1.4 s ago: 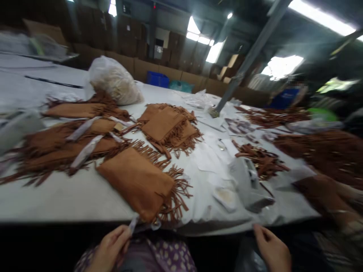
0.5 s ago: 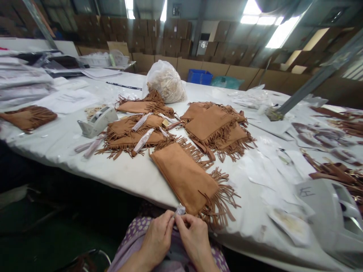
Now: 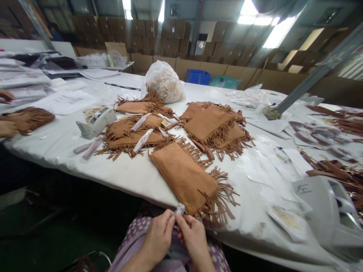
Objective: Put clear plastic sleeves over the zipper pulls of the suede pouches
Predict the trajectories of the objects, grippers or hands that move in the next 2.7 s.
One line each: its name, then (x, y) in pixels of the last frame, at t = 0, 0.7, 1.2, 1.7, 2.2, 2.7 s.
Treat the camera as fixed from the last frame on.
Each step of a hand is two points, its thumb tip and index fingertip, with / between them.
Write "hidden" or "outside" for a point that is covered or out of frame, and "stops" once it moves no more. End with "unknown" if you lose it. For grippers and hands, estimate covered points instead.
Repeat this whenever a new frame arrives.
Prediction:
clear plastic sleeve: (179, 212) (180, 211) (179, 211) (179, 214) (183, 216) (168, 222)
left hand: (174, 216)/(177, 225) (178, 214)/(177, 222) (178, 211)/(172, 221) (177, 217)/(177, 226) (177, 223)/(177, 225) (160, 202)/(171, 217)
right hand: (176, 212)/(175, 222) (177, 212)/(175, 218) (185, 220)/(181, 224) (177, 224)/(184, 203) (187, 217)/(186, 205) (215, 198)/(218, 189)

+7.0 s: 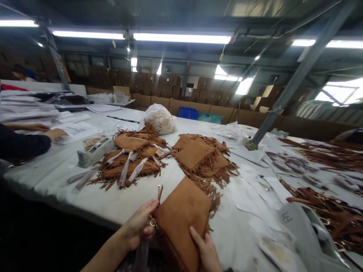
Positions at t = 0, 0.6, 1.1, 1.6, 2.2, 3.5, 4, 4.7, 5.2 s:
brown fringed suede pouch: (183, 219) (187, 204) (192, 204) (190, 205) (190, 201) stops
clear plastic sleeve: (142, 253) (166, 257) (168, 260) (154, 253) (150, 268) (156, 253) (163, 242) (167, 233) (162, 236)
left hand: (158, 198)/(158, 205) (167, 210)/(165, 218) (167, 228)/(173, 251) (163, 234)/(165, 234) (161, 246)/(155, 252) (162, 234)/(160, 246) (164, 235)/(160, 248) (165, 241)/(172, 245) (164, 226)/(164, 239)
right hand: (192, 225)/(190, 221) (193, 234)/(190, 235) (163, 262)/outside (172, 240)/(165, 254) (167, 235)/(167, 254) (162, 235)/(164, 246) (162, 234)/(165, 244) (167, 223)/(168, 240) (168, 222)/(167, 238)

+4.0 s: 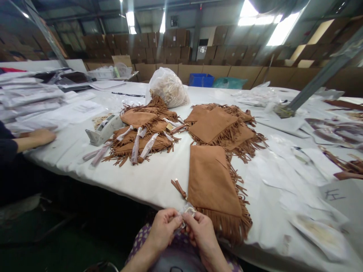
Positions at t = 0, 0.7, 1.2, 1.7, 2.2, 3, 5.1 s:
clear plastic sleeve: (184, 219) (187, 211) (182, 213) (188, 211) (183, 215) (185, 212) (184, 221)
left hand: (184, 213)/(181, 224) (185, 219)/(194, 222) (184, 204)/(184, 215) (188, 207)/(186, 215) (182, 211)/(183, 213) (178, 224)/(188, 215) (183, 226)/(181, 234)
right hand: (182, 211)/(185, 220) (187, 201)/(189, 217) (188, 201)/(188, 214) (187, 207)/(190, 217) (184, 207)/(187, 218) (183, 204)/(184, 219) outside

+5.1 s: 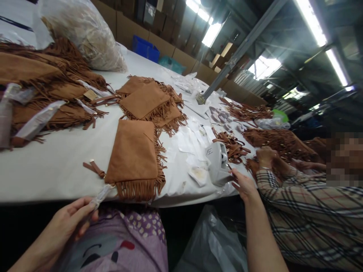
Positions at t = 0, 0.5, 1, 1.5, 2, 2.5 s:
piece of clear tape: (230, 175) (230, 185) (218, 193) (96, 208) (99, 200) (100, 198)
left hand: (99, 202)/(98, 210) (97, 202)/(98, 209) (101, 200)/(99, 209) (97, 204)/(101, 207) (97, 203)/(101, 208) (93, 209)/(101, 196)
right hand: (231, 168)/(229, 172) (234, 180)/(235, 184) (209, 195)/(209, 197) (98, 206)/(99, 217) (99, 199)/(101, 206) (98, 196)/(105, 210)

